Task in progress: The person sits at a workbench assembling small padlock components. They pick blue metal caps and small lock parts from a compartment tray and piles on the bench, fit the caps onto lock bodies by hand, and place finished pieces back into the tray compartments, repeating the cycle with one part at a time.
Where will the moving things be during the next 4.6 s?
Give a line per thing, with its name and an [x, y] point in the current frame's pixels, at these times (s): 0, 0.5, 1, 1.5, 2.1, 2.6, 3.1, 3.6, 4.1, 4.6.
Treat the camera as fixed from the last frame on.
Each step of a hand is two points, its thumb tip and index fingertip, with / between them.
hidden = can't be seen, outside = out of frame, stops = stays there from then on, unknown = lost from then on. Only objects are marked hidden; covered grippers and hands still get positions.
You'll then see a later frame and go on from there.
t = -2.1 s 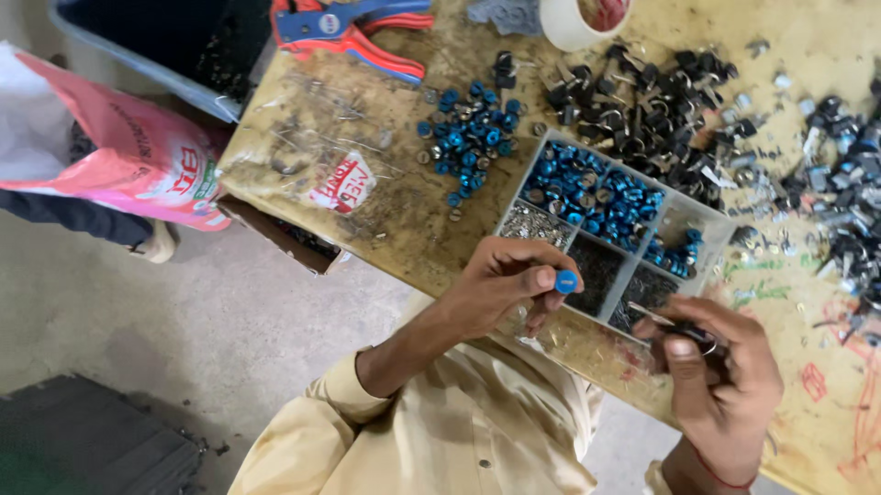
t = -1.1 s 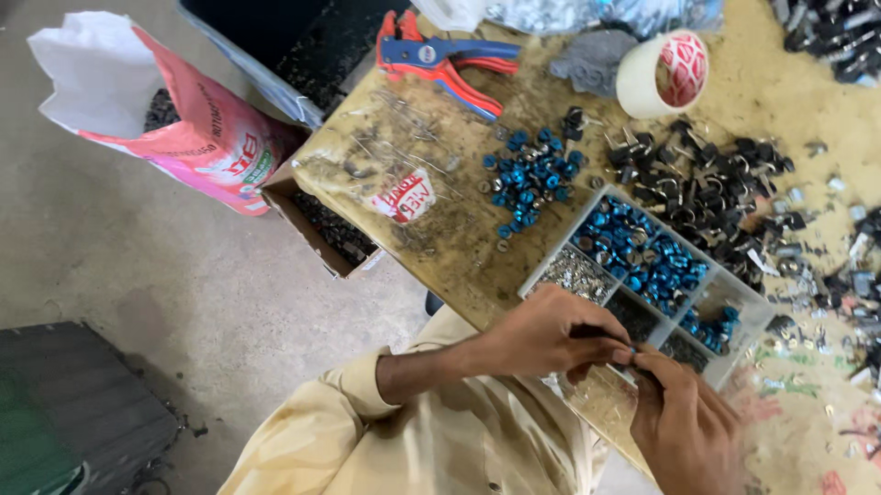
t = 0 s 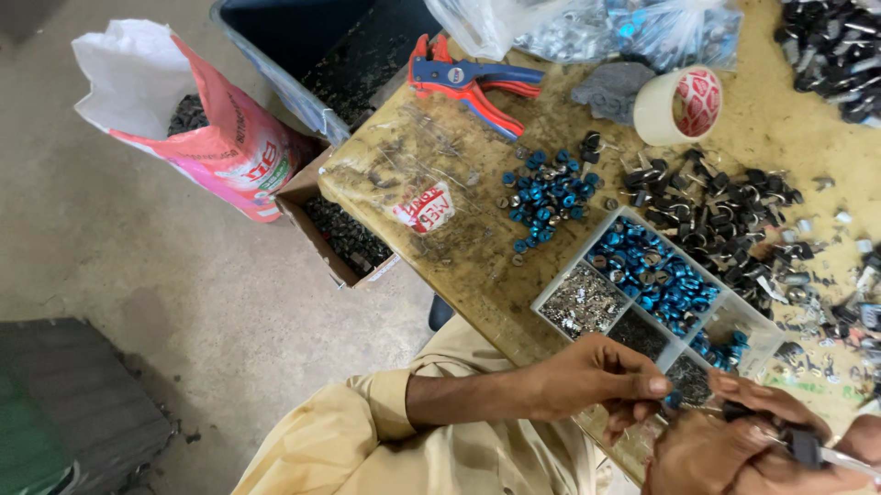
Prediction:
pair of black-headed keys: [778, 433] [672, 442] hidden hidden hidden hidden hidden hidden hidden hidden
metal lock cylinder: hidden hidden hidden hidden outside outside [840, 440] [807, 435] [764, 384] [762, 423]
pair of black-headed keys: hidden hidden hidden hidden outside [673, 431] [665, 457] [663, 463] outside [710, 462]
left hand: [658, 383]/[639, 416] [668, 400]/[669, 416] [713, 352]/[721, 354] [767, 299]/[773, 302] [775, 357]/[791, 357] [835, 435]/[863, 433] [834, 431]/[841, 435] [814, 421]/[813, 437] [762, 377]/[767, 388] [756, 414]/[761, 431]
right hand: [781, 426]/[759, 394] [666, 431]/[692, 408] outside outside outside outside [845, 461]/outside [806, 455]/[855, 452] outside outside

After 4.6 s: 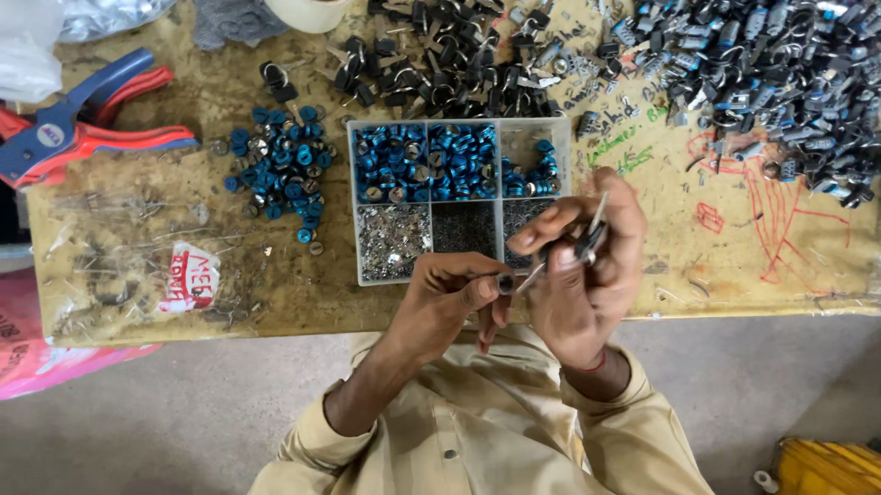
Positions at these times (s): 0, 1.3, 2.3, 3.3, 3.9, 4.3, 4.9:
metal lock cylinder: [504, 283] [240, 482] [382, 363] [398, 325] [409, 333] [422, 325] [441, 320]
pair of black-headed keys: [584, 247] [648, 199] stops
left hand: [489, 285]/[511, 286] outside/[257, 477] [362, 366]/[390, 368] [379, 323]/[403, 333] [396, 332]/[415, 336] [410, 323]/[427, 330] [434, 317]/[446, 325]
right hand: [564, 247]/[605, 190] [189, 348]/[168, 348] [377, 362]/[385, 362] [407, 317]/[392, 311] [408, 332]/[401, 303] [424, 321]/[411, 294] [440, 315]/[429, 287]

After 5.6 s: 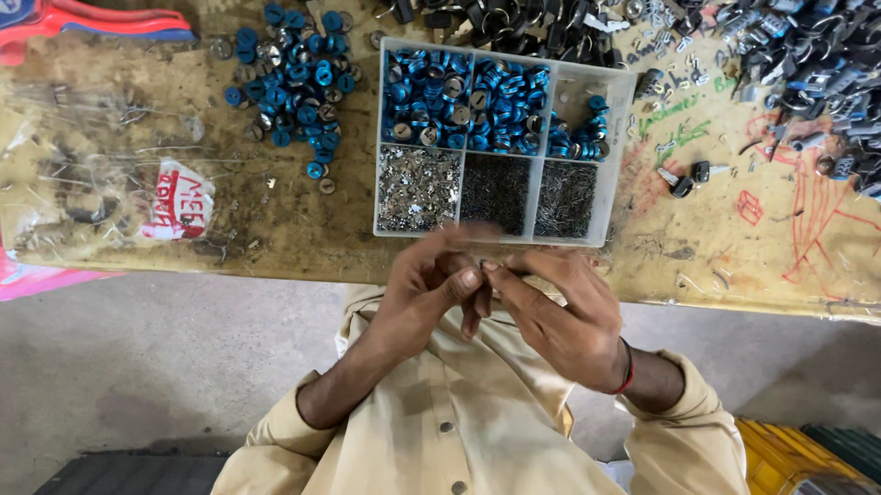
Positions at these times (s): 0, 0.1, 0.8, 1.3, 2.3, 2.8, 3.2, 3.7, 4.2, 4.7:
metal lock cylinder: [480, 272] [487, 276] [487, 315] [497, 301] [526, 277] [532, 299] [519, 266] [510, 276] [508, 281] [514, 265]
pair of black-headed keys: [691, 177] [691, 177] [691, 177] [691, 177] [691, 177] [691, 177] [691, 177] [691, 177] [691, 177] [671, 180]
blue metal cap: hidden hidden hidden hidden [576, 245] [537, 294] [536, 267] [524, 280] [522, 286] [524, 269]
left hand: [470, 274]/[487, 247] [480, 276]/[495, 261] [478, 316]/[493, 311] [489, 302]/[504, 297] [515, 271]/[528, 271] [532, 294]/[542, 285] [529, 277]/[541, 256] [514, 283]/[526, 267] [513, 287]/[524, 271] [515, 271]/[522, 260]
right hand: [506, 287]/[498, 272] [506, 291]/[504, 278] [558, 122]/[568, 119] [577, 99]/[577, 89] [585, 265]/[576, 235] [552, 288]/[554, 274] [592, 233]/[619, 185] [791, 227]/[728, 244] [785, 233]/[733, 258] [713, 183]/[710, 156]

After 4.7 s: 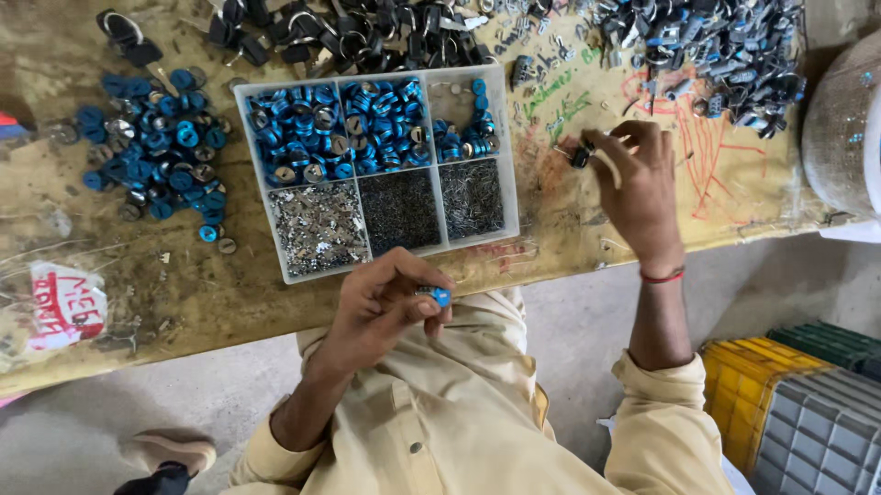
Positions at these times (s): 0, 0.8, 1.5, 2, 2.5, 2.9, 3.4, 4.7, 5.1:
metal lock cylinder: [431, 294] [429, 305] [461, 292] [397, 297] [474, 290] hidden hidden hidden hidden
pair of black-headed keys: [582, 153] hidden hidden [634, 186] [553, 256] [480, 271] [462, 281] hidden hidden
blue metal cap: [440, 296] [456, 292] [471, 289] [401, 294] [476, 290] hidden hidden hidden hidden
left hand: [432, 300]/[437, 287] [438, 314]/[444, 301] [468, 297]/[473, 280] [388, 295]/[401, 284] [452, 296]/[469, 283] [446, 278]/[447, 274] [439, 292]/[438, 264] [432, 215]/[444, 201] [438, 213]/[450, 200]
right hand: [602, 161]/[592, 138] [489, 328]/[453, 305] [492, 304]/[489, 284] [598, 234]/[639, 122] [523, 261]/[577, 181] [476, 284]/[467, 241] [480, 293]/[438, 241] unknown

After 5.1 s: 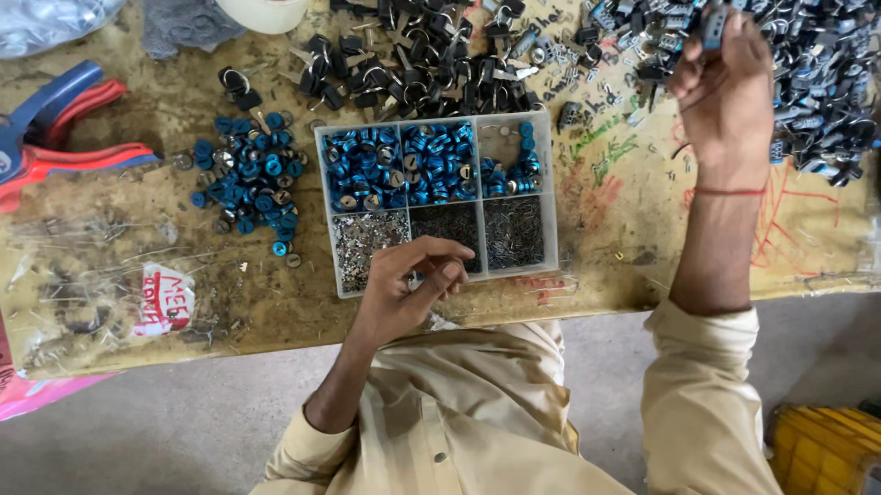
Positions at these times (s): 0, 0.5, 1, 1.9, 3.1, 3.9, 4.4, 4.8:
blue-capped lock cylinder: [713, 28] [637, 124] [576, 198] [503, 263] outside hidden hidden hidden
left hand: [456, 263]/[468, 253] [457, 264]/[468, 253] [458, 271]/[470, 261] [433, 304]/[438, 271] outside outside outside [136, 322]/[102, 287]
right hand: [733, 13]/[713, 20] [673, 96]/[629, 114] [572, 210]/[559, 185] [507, 281]/[490, 253] outside unknown

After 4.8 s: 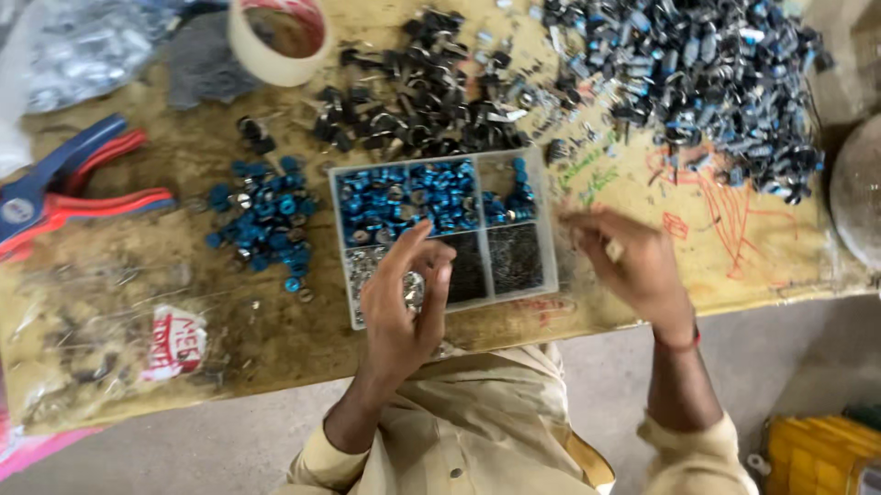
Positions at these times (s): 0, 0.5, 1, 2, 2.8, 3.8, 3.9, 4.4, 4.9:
blue-capped lock cylinder: hidden hidden [575, 68] [521, 257] [124, 318] [130, 314] stops
blue-capped lock cylinder: [556, 150] [556, 150] [556, 150] [556, 150] [574, 146] [473, 281] [447, 276] [509, 298] [506, 308]
left hand: [430, 264]/[414, 228] [469, 222]/[461, 192] [467, 212]/[473, 200] [511, 268]/[513, 228] [130, 328]/[114, 324] [485, 281]/[485, 256] [461, 280]/[464, 253] [498, 296]/[508, 275] [494, 310]/[513, 292]
right hand: [599, 229]/[586, 216] [599, 55]/[603, 47] [588, 73]/[589, 62] [531, 244]/[524, 242] [571, 151]/[579, 132] [519, 273]/[543, 232] [530, 257]/[544, 219] [522, 279]/[523, 221] [574, 228]/[579, 185]

